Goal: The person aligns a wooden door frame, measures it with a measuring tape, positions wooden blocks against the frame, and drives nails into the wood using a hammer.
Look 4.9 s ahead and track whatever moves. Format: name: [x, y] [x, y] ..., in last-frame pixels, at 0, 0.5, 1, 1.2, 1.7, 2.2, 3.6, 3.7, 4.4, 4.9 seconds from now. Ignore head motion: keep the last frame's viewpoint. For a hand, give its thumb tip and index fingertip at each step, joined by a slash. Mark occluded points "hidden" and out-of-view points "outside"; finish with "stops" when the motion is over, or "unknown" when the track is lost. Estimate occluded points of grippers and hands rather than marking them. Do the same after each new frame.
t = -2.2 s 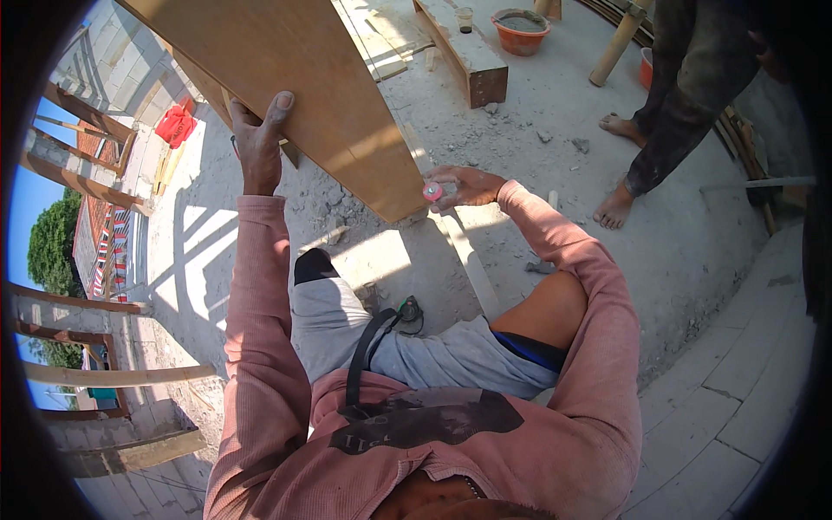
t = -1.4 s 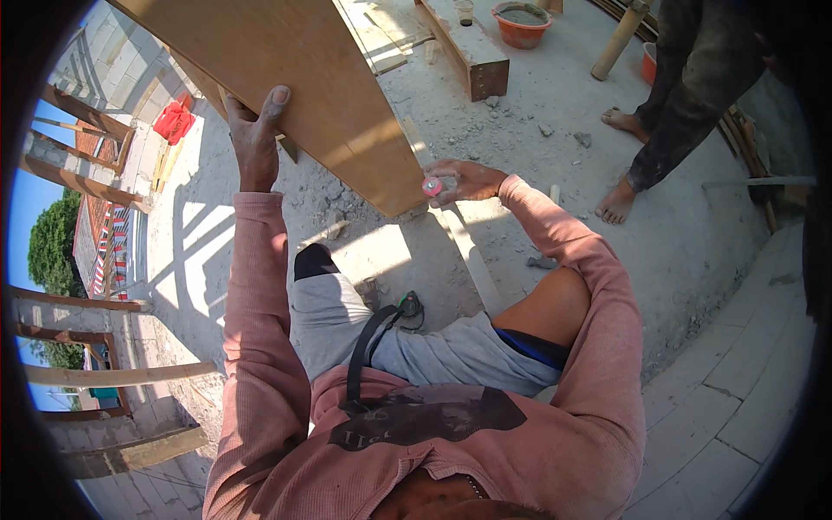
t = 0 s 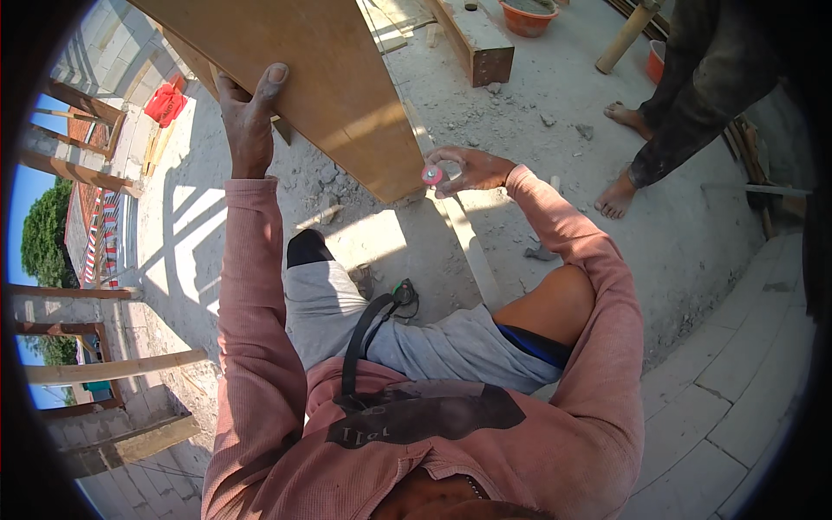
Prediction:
left hand: [277, 66]/[254, 57] [282, 65]/[257, 57] [276, 67]/[254, 54] [285, 70]/[257, 56] [284, 67]/[257, 56] [293, 65]/[268, 58] [290, 64]/[265, 60] [288, 64]/[263, 61] [276, 64]/[253, 56] [242, 85]/[230, 67]
right hand: [438, 197]/[428, 169] [491, 224]/[481, 210] [486, 224]/[477, 214] [485, 225]/[476, 216] [481, 226]/[472, 215] [480, 221]/[471, 211] [478, 218]/[468, 208] [479, 217]/[468, 208] [482, 196]/[476, 189] [443, 176]/[431, 178]

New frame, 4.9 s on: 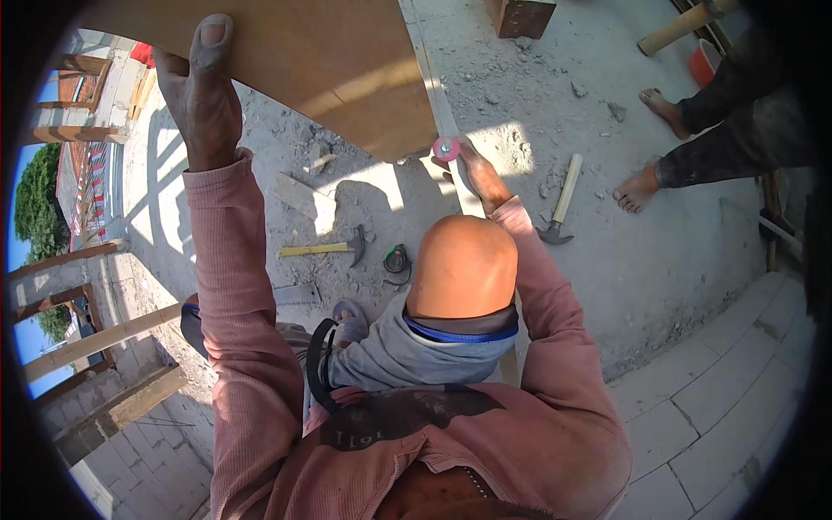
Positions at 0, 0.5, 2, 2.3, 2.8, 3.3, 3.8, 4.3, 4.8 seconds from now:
green and black tape measure: [397, 261] [397, 261] [490, 288] [536, 340] [567, 300] [580, 293] [583, 295] [604, 492] hidden
left hand: [198, 35]/[188, 11] [263, 10]/outside [394, 252]/[425, 240] [418, 136]/[419, 128] [464, 95]/[460, 99] [459, 95]/[460, 91] [472, 95]/[473, 99] [325, 108]/[338, 127] unknown
right hand: [457, 138]/[442, 136] [486, 182]/[493, 171] [383, 278]/[436, 265] [494, 308]/[490, 328] [519, 290]/[518, 297] [538, 285]/[543, 283] [535, 290]/[544, 295] outside unknown

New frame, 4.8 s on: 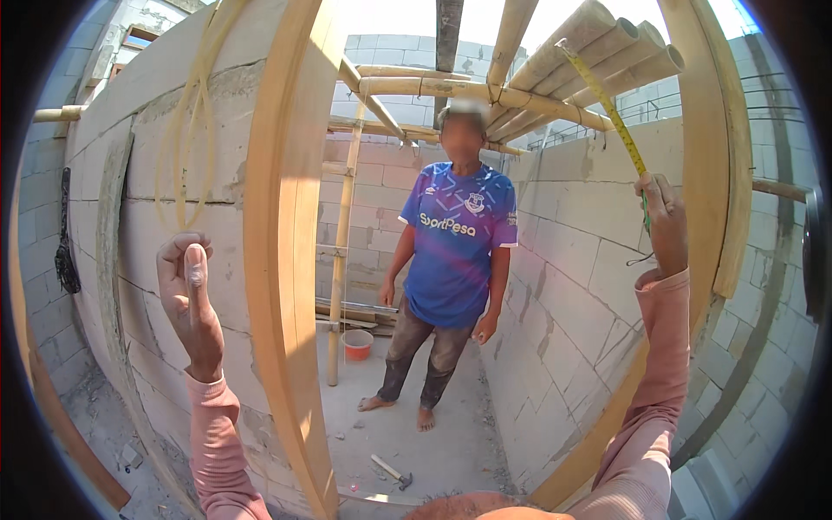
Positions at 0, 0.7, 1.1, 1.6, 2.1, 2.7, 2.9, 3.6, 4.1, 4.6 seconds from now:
green and black tape measure: [647, 201] outside hidden hidden hidden hidden hidden hidden hidden [549, 512]
left hand: [178, 262]/[185, 252] [300, 72]/[264, 34] [296, 78]/[261, 41] stops
right hand: [635, 175]/[629, 189] outside outside outside outside outside outside [574, 2]/[581, 7] unknown

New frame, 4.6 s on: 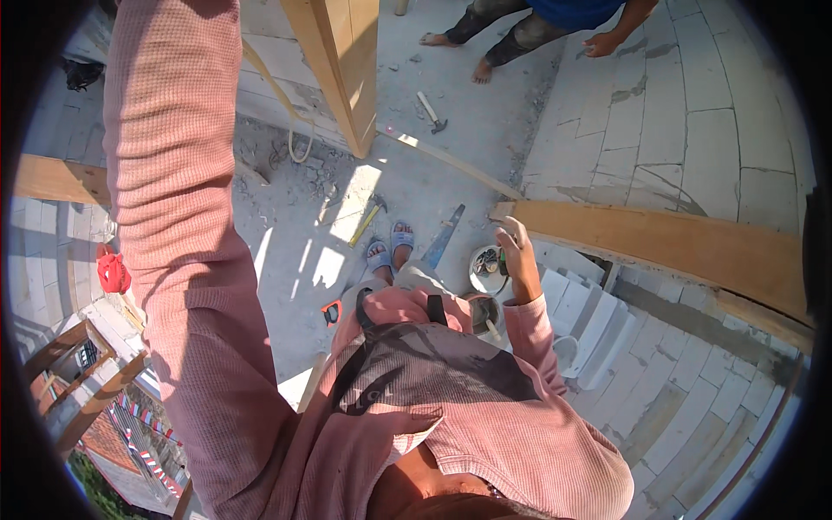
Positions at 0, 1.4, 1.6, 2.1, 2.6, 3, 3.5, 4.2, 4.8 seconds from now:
green and black tape measure: [502, 260] hidden hidden hidden [397, 250] stops
short wooden block: [355, 208] [355, 208] [355, 208] [355, 208] [349, 198] [362, 201] [377, 191] [374, 183] [374, 180]
left hand: [209, 161]/outside [297, 341]/[296, 342] [325, 252]/[323, 250] [319, 220]/[322, 201] [330, 194]/[326, 191] [352, 194]/[352, 193] [368, 187]/[374, 182] [356, 185]/[366, 176] [354, 185]/[364, 174]
right hand: [500, 234]/[500, 222] [356, 311]/[356, 310] [386, 274]/[388, 272] [390, 244]/[392, 239] [368, 217]/[369, 209] [380, 211]/[381, 196] [395, 193]/[406, 175] [392, 184]/[412, 174] [390, 180]/[406, 172]

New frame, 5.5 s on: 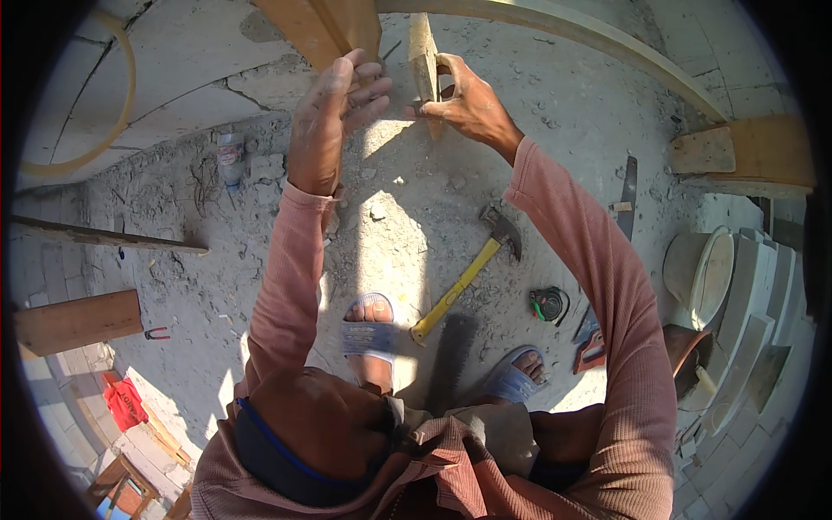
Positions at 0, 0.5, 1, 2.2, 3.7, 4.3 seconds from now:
short wooden block: [425, 71] [384, 52] [379, 48] [414, 70] [379, 61] [376, 46]
left hand: [350, 66]/[375, 66] [303, 80]/[295, 64] [392, 67]/[290, 46] [385, 148]/[386, 134] [369, 108]/[285, 86] [386, 64]/[275, 49]
right hand: [418, 114]/[435, 63] [374, 94]/[396, 47] [379, 92]/[395, 56] [419, 82]/[415, 50] [386, 103]/[397, 78] [380, 95]/[397, 83]

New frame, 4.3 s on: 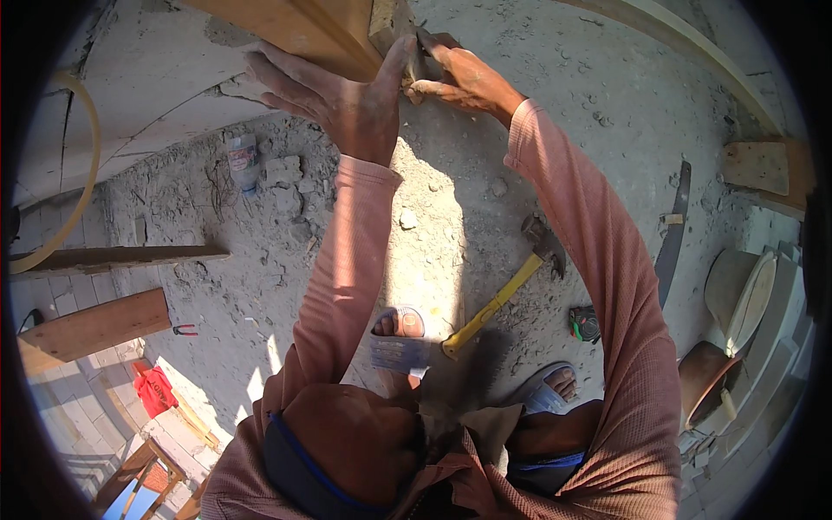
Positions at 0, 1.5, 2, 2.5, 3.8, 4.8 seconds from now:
short wooden block: [394, 32] [408, 42] [398, 42] [363, 44] [352, 37] [462, 65]
white bucket of nails: [740, 299] [740, 299] [740, 299] [741, 289] [714, 315] [709, 320]
left hand: [410, 52]/[269, 47] [427, 45]/[292, 47] [403, 38]/[287, 48] [361, 35]/[255, 56] [313, 35]/[252, 26] [449, 161]/[440, 146]
right hand: [408, 86]/[427, 70] [424, 94]/[439, 85] [679, 327]/[684, 307] [749, 305]/[751, 296] [686, 341]/[695, 322] [566, 340]/[568, 330]

